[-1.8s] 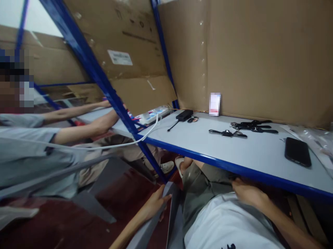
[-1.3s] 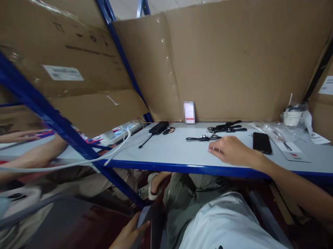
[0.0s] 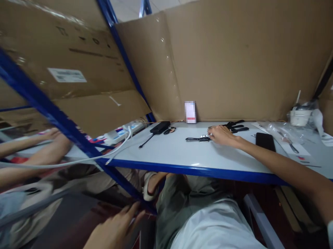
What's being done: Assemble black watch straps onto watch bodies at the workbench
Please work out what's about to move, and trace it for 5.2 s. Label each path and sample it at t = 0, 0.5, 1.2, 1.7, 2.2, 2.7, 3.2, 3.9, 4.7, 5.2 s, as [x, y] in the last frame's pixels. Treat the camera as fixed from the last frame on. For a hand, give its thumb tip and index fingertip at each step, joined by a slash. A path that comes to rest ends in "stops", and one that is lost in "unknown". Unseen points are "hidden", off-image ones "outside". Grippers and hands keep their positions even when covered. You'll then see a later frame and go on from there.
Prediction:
black watch with strap: [203, 138] [204, 137] [200, 138] [199, 144] [201, 143] [202, 143] [202, 143] [202, 143] [205, 146] [205, 146]
right hand: [212, 135]/[212, 136] [217, 138]/[214, 139] [206, 137]/[203, 134] [203, 143]/[203, 143] [204, 142]/[204, 141] [204, 142]/[205, 143] [204, 142]/[204, 142] [205, 141]/[202, 143] [210, 143]/[205, 146] [207, 145]/[205, 144]

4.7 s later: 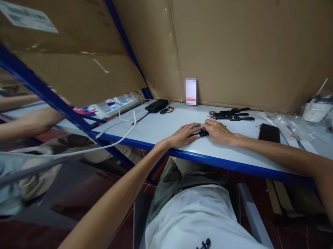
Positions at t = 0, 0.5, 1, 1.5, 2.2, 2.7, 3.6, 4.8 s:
black watch with strap: [202, 132] [202, 132] [203, 133] [202, 132] [202, 134] [187, 118] [202, 108] [202, 108]
black watch with strap: hidden hidden hidden hidden hidden [234, 113] [210, 130] [200, 127]
left hand: [199, 136]/[204, 128] [199, 135]/[203, 129] [199, 135]/[203, 132] [194, 133]/[203, 128] [192, 135]/[196, 133] [180, 120]/[182, 119] [200, 135]/[203, 127] [196, 129]/[198, 128]
right hand: [208, 130]/[202, 132] [206, 131]/[202, 130] [204, 130]/[202, 131] [206, 130]/[206, 129] [210, 125]/[213, 126] [237, 123]/[232, 121] [212, 140]/[210, 137] [203, 125]/[203, 125]

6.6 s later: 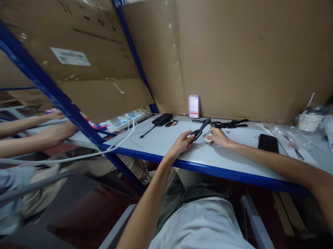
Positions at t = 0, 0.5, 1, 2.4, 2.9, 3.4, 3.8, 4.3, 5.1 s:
square gray metal plate: [208, 139] [206, 137] [206, 138] [206, 139] [206, 140] [203, 137] [206, 137] [205, 136] [200, 137]
right hand: [205, 137]/[207, 136] [204, 135]/[209, 140] [203, 136]/[208, 140] [204, 137]/[209, 140] [204, 137]/[208, 140] [205, 138]/[206, 140] [206, 135]/[207, 138] [206, 135]/[208, 139] [203, 141]/[203, 142]

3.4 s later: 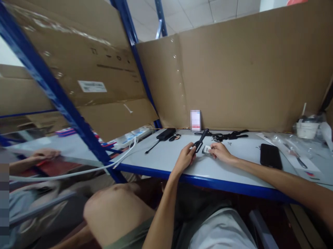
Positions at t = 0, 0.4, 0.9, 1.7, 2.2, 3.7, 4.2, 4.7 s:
black watch with strap: [198, 145] [199, 145] [201, 148] [204, 150] [203, 151] hidden [205, 154] [205, 151]
left hand: [198, 147]/[195, 151] [199, 147]/[196, 151] [199, 149]/[198, 150] [205, 152]/[201, 157] [205, 153]/[201, 157] unknown
right hand: [208, 151]/[210, 153] [209, 148]/[210, 150] [209, 148]/[212, 151] [207, 154]/[207, 155] [207, 154]/[208, 156] [231, 145]/[227, 144] [211, 148]/[209, 149] [214, 144]/[213, 146]

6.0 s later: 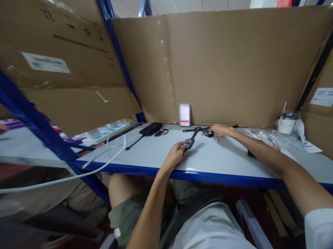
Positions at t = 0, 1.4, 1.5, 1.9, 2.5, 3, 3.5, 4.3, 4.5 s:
black watch with strap: [189, 143] [192, 144] [192, 145] [191, 145] [189, 146] [190, 145] [193, 146] [194, 149] [194, 149]
small black watch body: [211, 131] [200, 133] [196, 137] [191, 137] [190, 143] [190, 144] [193, 145] [194, 148] [194, 148]
left hand: [189, 145]/[186, 148] [193, 147]/[189, 150] [193, 146]/[189, 151] [191, 146]/[189, 150] [190, 145]/[188, 148] [192, 145]/[189, 149] [192, 146]/[189, 151] [192, 148]/[192, 154] [192, 148]/[192, 153]
right hand: [216, 135]/[212, 135] [201, 130]/[202, 131] [197, 136]/[198, 135] [191, 139]/[187, 136] [190, 140]/[190, 139] [190, 141]/[191, 140] [219, 136]/[218, 137] [198, 144]/[195, 146] [198, 144]/[194, 146]

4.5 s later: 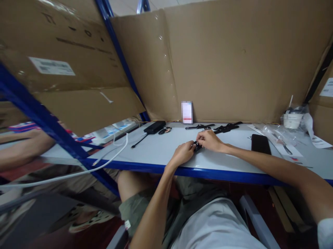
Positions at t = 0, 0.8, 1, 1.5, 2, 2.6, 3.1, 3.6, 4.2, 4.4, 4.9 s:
black watch with strap: [197, 146] [198, 140] [198, 140] [198, 141] [199, 142] [199, 145] [209, 146] stops
small black watch body: [197, 145] hidden hidden hidden [199, 140] [200, 143] [209, 145] stops
left hand: [195, 145]/[195, 150] [196, 139]/[197, 141] [196, 139]/[197, 141] [196, 140]/[197, 141] [195, 140]/[197, 140] [196, 144]/[198, 145] [207, 148]/[207, 152] [207, 149]/[207, 152] [207, 147]/[207, 154] [208, 145]/[208, 153] [207, 146]/[208, 150]
right hand: [201, 141]/[196, 143] [202, 140]/[200, 140] [202, 140]/[199, 139] [201, 136]/[202, 139] [199, 139]/[202, 139] [207, 150]/[204, 148] [216, 156]/[215, 153] [215, 153]/[213, 149] [214, 153]/[209, 143] [214, 150]/[209, 142] [213, 147]/[211, 148]

